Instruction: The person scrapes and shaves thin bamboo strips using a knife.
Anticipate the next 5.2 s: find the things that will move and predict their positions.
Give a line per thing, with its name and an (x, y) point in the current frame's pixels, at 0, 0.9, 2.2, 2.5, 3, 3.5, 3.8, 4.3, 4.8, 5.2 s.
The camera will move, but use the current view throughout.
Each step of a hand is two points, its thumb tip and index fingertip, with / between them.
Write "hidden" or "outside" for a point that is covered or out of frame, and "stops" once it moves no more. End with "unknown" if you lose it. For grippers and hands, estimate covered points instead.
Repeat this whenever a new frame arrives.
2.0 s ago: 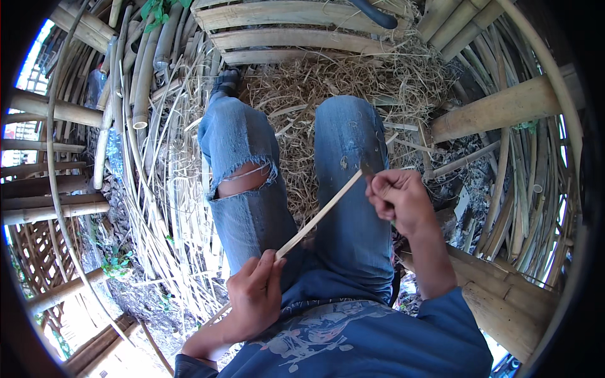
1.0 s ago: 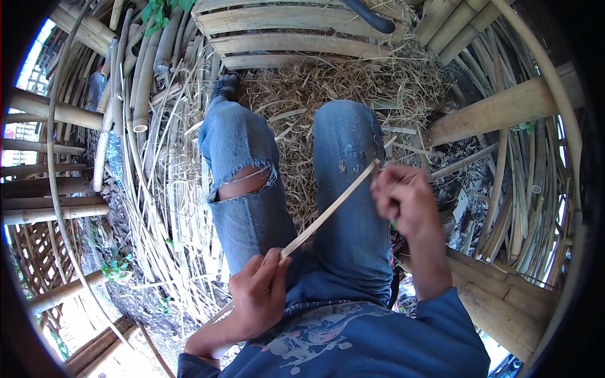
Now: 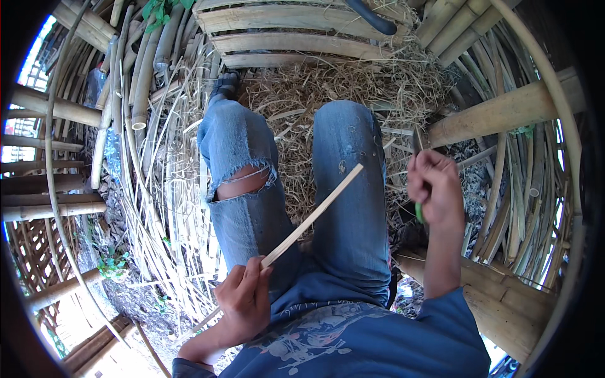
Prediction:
knife with green handle: (419, 161) (337, 226) (317, 237) (375, 186) (325, 221) (305, 240) (377, 166) (317, 218) (345, 186) (413, 141)
left hand: (263, 269)/(262, 260) (267, 263)/(266, 254) (278, 265)/(279, 260) (273, 266)/(274, 262) (275, 264)/(275, 260) (277, 264)/(278, 260) (270, 269)/(271, 266) (271, 265)/(273, 262) (271, 264)/(271, 261) (258, 267)/(261, 267)
right hand: (411, 164)/(412, 172) (342, 226)/(341, 240) (324, 232)/(324, 243) (373, 193)/(370, 205) (331, 221)/(329, 229) (312, 243)/(312, 254) (373, 175)/(370, 183) (321, 217)/(322, 234) (347, 189)/(347, 204) (405, 141)/(401, 147)

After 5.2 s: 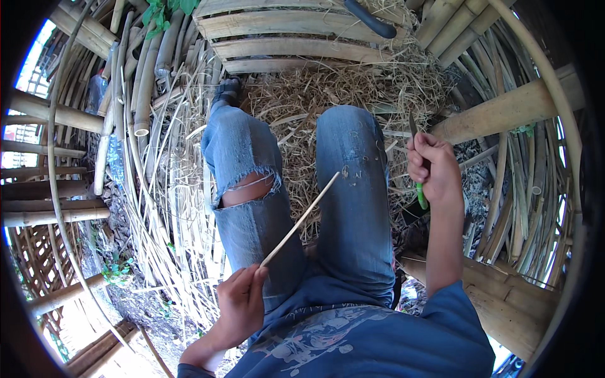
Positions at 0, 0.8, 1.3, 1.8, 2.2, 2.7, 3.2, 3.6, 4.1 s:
thin bamboo strip: (280, 246) (284, 251) (291, 251) (294, 248) (282, 250) (299, 252) (303, 251) (287, 247) (298, 255)
knife with green handle: (416, 146) (387, 169) (328, 218) (321, 228) (385, 167) (322, 236) (338, 230) (335, 231) (332, 232)
left hand: (263, 271)/(266, 271) (266, 274)/(268, 276) (271, 275)/(271, 285) (273, 271)/(272, 284) (264, 272)/(264, 282) (279, 267)/(278, 293) (280, 267)/(276, 293) (264, 267)/(263, 295) (276, 271)/(272, 304)
right hand: (408, 146)/(404, 152) (380, 175)/(378, 180) (331, 220)/(333, 235) (335, 228)/(334, 239) (374, 183)/(373, 189) (327, 236)/(329, 252) (347, 224)/(346, 238) (376, 200)/(375, 217) (335, 231)/(338, 245)

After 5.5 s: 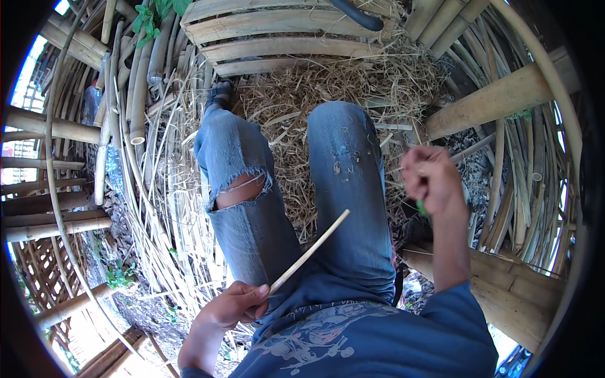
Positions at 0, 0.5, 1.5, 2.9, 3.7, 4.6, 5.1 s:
thin bamboo strip: (293, 268) (295, 264) (299, 262) (300, 250) (307, 257) (294, 221) (315, 220)
knife with green handle: (416, 165) (328, 228) (325, 240) (324, 241) (323, 241) (346, 260) (363, 227)
left hand: (264, 283)/(259, 314) (270, 281)/(265, 312) (272, 279)/(271, 312) (283, 259)/(283, 298) (289, 266)/(286, 304) (276, 236)/(288, 274) (299, 227)/(320, 255)
right hand: (404, 178)/(398, 174) (332, 232)/(336, 246) (329, 240)/(330, 252) (327, 245)/(324, 253) (328, 240)/(326, 247) (353, 257)/(337, 252) (346, 222)/(343, 213)

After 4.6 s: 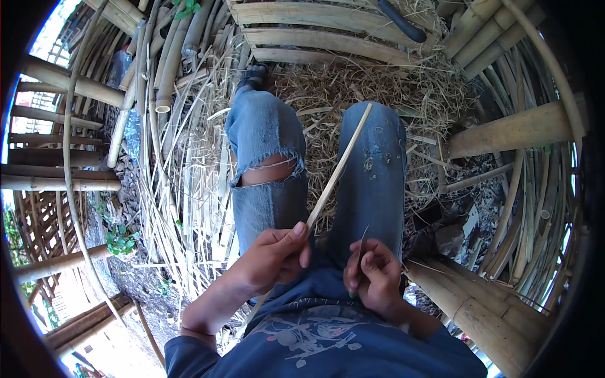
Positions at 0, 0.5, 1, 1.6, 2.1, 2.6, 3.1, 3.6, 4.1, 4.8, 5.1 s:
thin bamboo strip: (318, 209) (338, 211) (375, 197) (361, 204) (360, 203) (360, 208) (359, 196) (356, 202) (355, 211) (340, 190) (350, 198)
knife with green handle: (360, 257) (383, 226) (454, 132) (332, 240) (344, 224) (401, 167) (332, 242) (332, 238) (366, 206) (332, 241) (329, 245)
left hand: (297, 221)/(302, 261) (322, 216)/(337, 248) (311, 263)/(320, 263) (320, 246)/(327, 258) (315, 254)/(316, 269) (306, 270)/(306, 283) (310, 246)/(316, 268) (314, 243)/(316, 270) (312, 251)/(312, 278) (314, 245)/(318, 273) (324, 250)/(321, 278)
right hand: (368, 255)/(352, 248) (369, 218)/(366, 209) (447, 110)/(434, 116) (333, 249)/(330, 250) (345, 232)/(343, 237) (402, 172)/(402, 184) (344, 241)/(341, 250) (335, 242)/(332, 250) (367, 213)/(365, 220) (343, 238)/(341, 247) (334, 249)/(332, 258)

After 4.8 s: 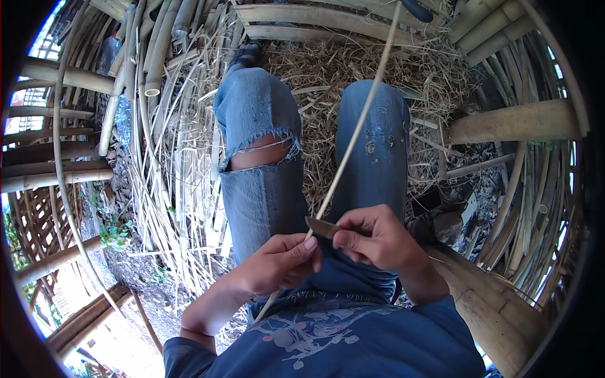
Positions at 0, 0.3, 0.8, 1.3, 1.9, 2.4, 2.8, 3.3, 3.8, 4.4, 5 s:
thin bamboo strip: (338, 175) (349, 184) (355, 190) (358, 194) (356, 191) (354, 203) (356, 183) (361, 192) (358, 191) (365, 187) (369, 188)
knife with green handle: (330, 231) (326, 235) (346, 212) (326, 237) (348, 211) (363, 195) (345, 219) (334, 229) (379, 178) (363, 194) (452, 129)
left hand: (310, 235)/(315, 265) (321, 241)/(318, 270) (325, 248)/(319, 277) (327, 249)/(320, 277) (321, 253)/(316, 279) (318, 252)/(315, 283) (312, 239)/(316, 277) (315, 246)/(314, 282) (312, 252)/(310, 288) (308, 256)/(306, 291) (304, 258)/(301, 294)
right hand: (341, 227)/(339, 238) (331, 240)/(329, 249) (356, 210)/(356, 223) (336, 235)/(338, 246) (348, 220)/(349, 232) (362, 207)/(360, 217) (347, 224)/(348, 235) (343, 225)/(344, 235) (377, 190)/(380, 205) (380, 184)/(386, 200) (454, 120)/(448, 129)

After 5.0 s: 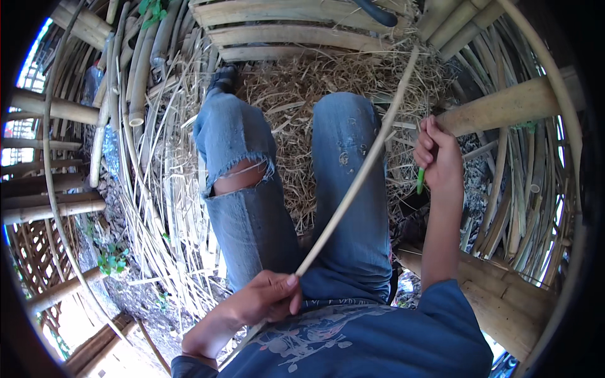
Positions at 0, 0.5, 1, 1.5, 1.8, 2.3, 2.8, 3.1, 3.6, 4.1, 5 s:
thin bamboo strip: (348, 198) (346, 186) (323, 179) (337, 195) (336, 199) (335, 201) (338, 199) (343, 202) (341, 196) (339, 198) (337, 200)
knife with green handle: (426, 129) (350, 198) (351, 190) (305, 257) (354, 195) (308, 247) (305, 255) (301, 261) (309, 256) (303, 264) (316, 238)
left hand: (292, 273)/(294, 307) (305, 247)/(322, 280) (286, 251)/(300, 253) (296, 252)/(305, 260) (291, 258)/(297, 272) (296, 258)/(305, 265) (294, 259)/(302, 268) (294, 264)/(302, 274) (292, 259)/(302, 272) (294, 258)/(303, 273) (295, 256)/(297, 277)
right hand: (427, 120)/(422, 129) (330, 203)/(330, 206) (351, 195)/(340, 205) (309, 255)/(309, 268) (348, 209)/(347, 222) (310, 250)/(318, 267) (313, 255)/(309, 264) (312, 260)/(316, 272) (318, 246)/(318, 255) (307, 265)/(314, 278) (320, 243)/(326, 258)

